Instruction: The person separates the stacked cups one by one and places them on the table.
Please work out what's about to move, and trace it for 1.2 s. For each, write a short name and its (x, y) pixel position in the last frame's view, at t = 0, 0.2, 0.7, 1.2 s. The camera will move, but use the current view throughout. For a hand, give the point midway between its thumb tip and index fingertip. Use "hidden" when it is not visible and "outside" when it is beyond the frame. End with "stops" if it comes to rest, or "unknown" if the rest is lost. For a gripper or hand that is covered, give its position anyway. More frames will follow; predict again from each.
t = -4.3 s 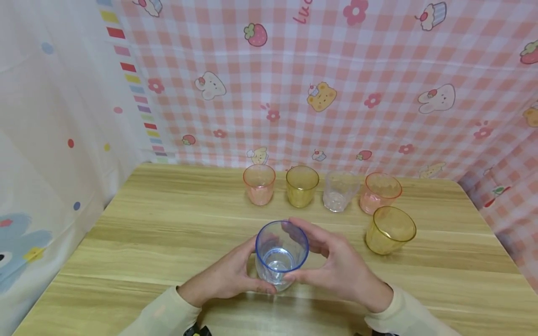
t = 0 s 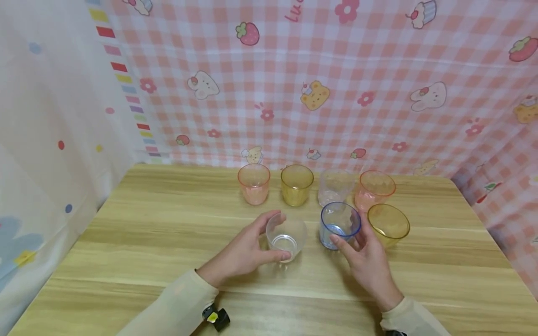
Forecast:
clear colorless cup: (286, 237) (287, 229) (291, 222) (292, 222)
left hand: (283, 228) (285, 221) (290, 215) (291, 214)

